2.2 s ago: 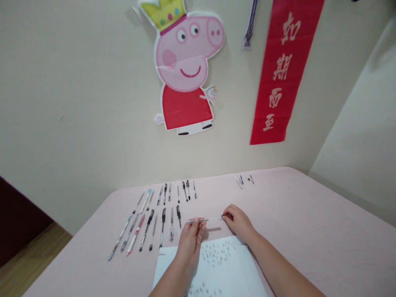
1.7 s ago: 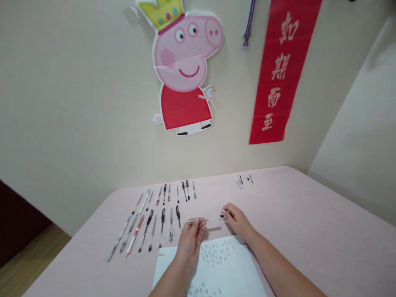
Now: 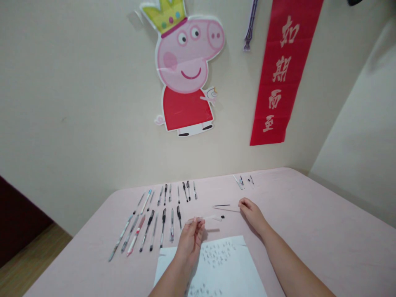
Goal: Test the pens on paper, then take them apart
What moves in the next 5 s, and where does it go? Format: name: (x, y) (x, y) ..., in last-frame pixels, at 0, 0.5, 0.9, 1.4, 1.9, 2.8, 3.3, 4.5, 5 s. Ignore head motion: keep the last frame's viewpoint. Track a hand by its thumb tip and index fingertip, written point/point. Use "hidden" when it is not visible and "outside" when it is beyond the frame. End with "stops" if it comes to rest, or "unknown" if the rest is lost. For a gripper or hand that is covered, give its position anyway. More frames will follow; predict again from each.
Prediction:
clear pen barrel: (203, 219) (207, 223) (212, 225) (219, 220) (215, 219) (210, 219) hidden hidden hidden
thin black ink refill: (225, 205) (221, 209) (219, 208) (219, 208) (215, 212) (211, 213) (220, 191) hidden (231, 180)
small black pen end cap: (223, 217) (223, 217) (223, 217) (223, 217) (222, 217) hidden hidden hidden (232, 184)
left hand: (197, 218)/(197, 220) (205, 221)/(205, 224) (206, 222)/(206, 222) (217, 230)/(216, 236) stops
right hand: (240, 205)/(241, 208) (234, 210)/(231, 211) (220, 225)/(217, 226) (230, 223)/(228, 219) (223, 221)/(214, 210) (220, 222)/(208, 219) (227, 202)/(218, 193) (227, 185)/(225, 179) (221, 199)/(214, 192)

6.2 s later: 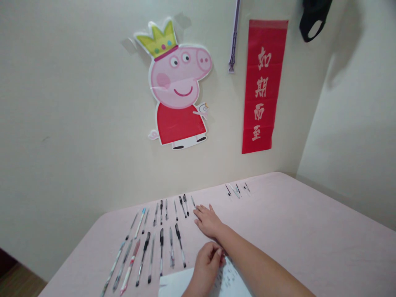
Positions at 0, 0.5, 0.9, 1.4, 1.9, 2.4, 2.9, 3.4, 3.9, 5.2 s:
translucent gray pen (barrel): (194, 205) (211, 223) (212, 227) (201, 240) (203, 248) (213, 255) (213, 256) (213, 257) (213, 261) (210, 263)
gray pen grip section: (192, 200) (206, 216) (206, 221) (190, 231) (201, 228) (216, 239) (217, 235) (218, 234) (218, 237) (216, 240)
left hand: (223, 248)/(223, 255) (217, 242)/(216, 247) (217, 243)/(215, 244) (200, 233)/(204, 230) (206, 236)/(210, 234) (221, 247)/(216, 253) (216, 244)/(220, 256) stops
right hand: (196, 221)/(192, 211) (215, 236)/(212, 238) (219, 236)/(215, 239) (207, 246)/(207, 241) (213, 231)/(214, 233) (216, 230)/(217, 233) (221, 229)/(217, 230) (221, 228)/(216, 228) (221, 229)/(217, 228) (219, 232)/(218, 234)

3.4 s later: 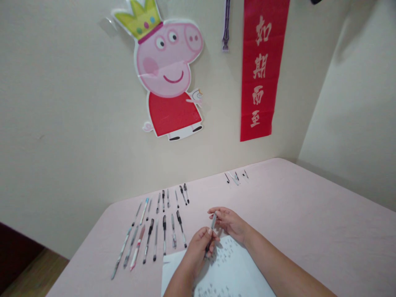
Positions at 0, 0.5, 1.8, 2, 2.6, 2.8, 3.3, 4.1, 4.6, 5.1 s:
gray pen grip section: (214, 219) (214, 221) (212, 224) (212, 224) (212, 224) (212, 225) (218, 213) (225, 209) (219, 212) (224, 212)
right hand: (216, 214)/(212, 214) (216, 214)/(214, 214) (215, 217)/(214, 219) (215, 217)/(213, 219) (215, 217)/(212, 218) (214, 215)/(213, 219) (220, 205)/(219, 207) (224, 202)/(223, 205) (217, 210)/(217, 212) (224, 212)/(224, 215)

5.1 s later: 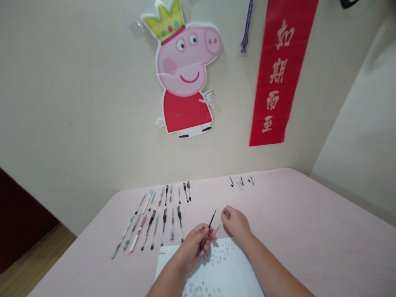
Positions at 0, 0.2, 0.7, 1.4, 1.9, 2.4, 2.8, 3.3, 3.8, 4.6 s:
translucent gray pen (barrel): (204, 239) (204, 239) (203, 238) (205, 237) (204, 237) (201, 234) (200, 232) (203, 228) (202, 222) (197, 219)
thin black ink refill: (212, 220) (211, 219) (209, 218) (210, 217) (228, 204) (226, 208) (221, 213) (218, 210) stops
left hand: (210, 227)/(213, 231) (209, 226)/(212, 230) (208, 225)/(211, 229) (210, 230)/(213, 225) (210, 228)/(208, 225) (204, 222)/(204, 221) (199, 219)/(204, 222) (197, 217)/(205, 224) (196, 216)/(206, 220) (197, 218)/(198, 216)
right hand: (225, 214)/(225, 217) (222, 218)/(222, 220) (221, 215)/(219, 212) (215, 219)/(208, 214) (230, 207)/(225, 203) (229, 212)/(223, 211) (226, 213)/(219, 212) (208, 223)/(206, 221) (211, 222)/(210, 221) (215, 216)/(211, 215)

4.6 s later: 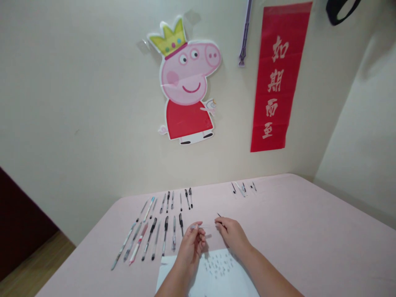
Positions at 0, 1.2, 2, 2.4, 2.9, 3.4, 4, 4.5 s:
translucent gray pen (barrel): (199, 227) (205, 235) (211, 231) (217, 228) (217, 225) hidden hidden hidden
left hand: (199, 226)/(200, 224) (207, 230)/(209, 235) (205, 229)/(203, 233) (205, 229)/(203, 233) (205, 229)/(203, 234) stops
right hand: (217, 224)/(213, 223) (217, 225)/(212, 219) (215, 234)/(209, 218) (218, 234)/(213, 215) (218, 229)/(215, 215) (222, 229)/(213, 217) (267, 213)/(258, 201) (266, 198)/(259, 190)

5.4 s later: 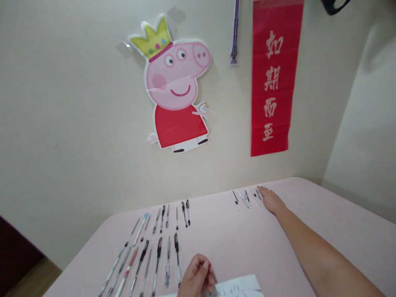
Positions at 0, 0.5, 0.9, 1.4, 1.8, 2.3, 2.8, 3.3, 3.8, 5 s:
clear pen with black cap: (188, 212) (188, 212) (188, 212) (188, 212) (188, 212) (188, 214) (197, 229) (208, 250) (201, 261) (201, 277)
left hand: (209, 261)/(207, 269) (209, 261)/(209, 269) (211, 263)/(211, 271) (215, 266)/(214, 275) (222, 276)/(218, 286) (220, 291)/(222, 296) (216, 277)/(215, 286) (213, 269)/(212, 273) (198, 256)/(200, 254) (204, 260)/(207, 270)
right hand: (264, 195)/(258, 188) (268, 197)/(263, 190) (240, 243)/(237, 249) (234, 250)/(230, 257) (217, 239)/(210, 240) (190, 229)/(184, 217) unknown

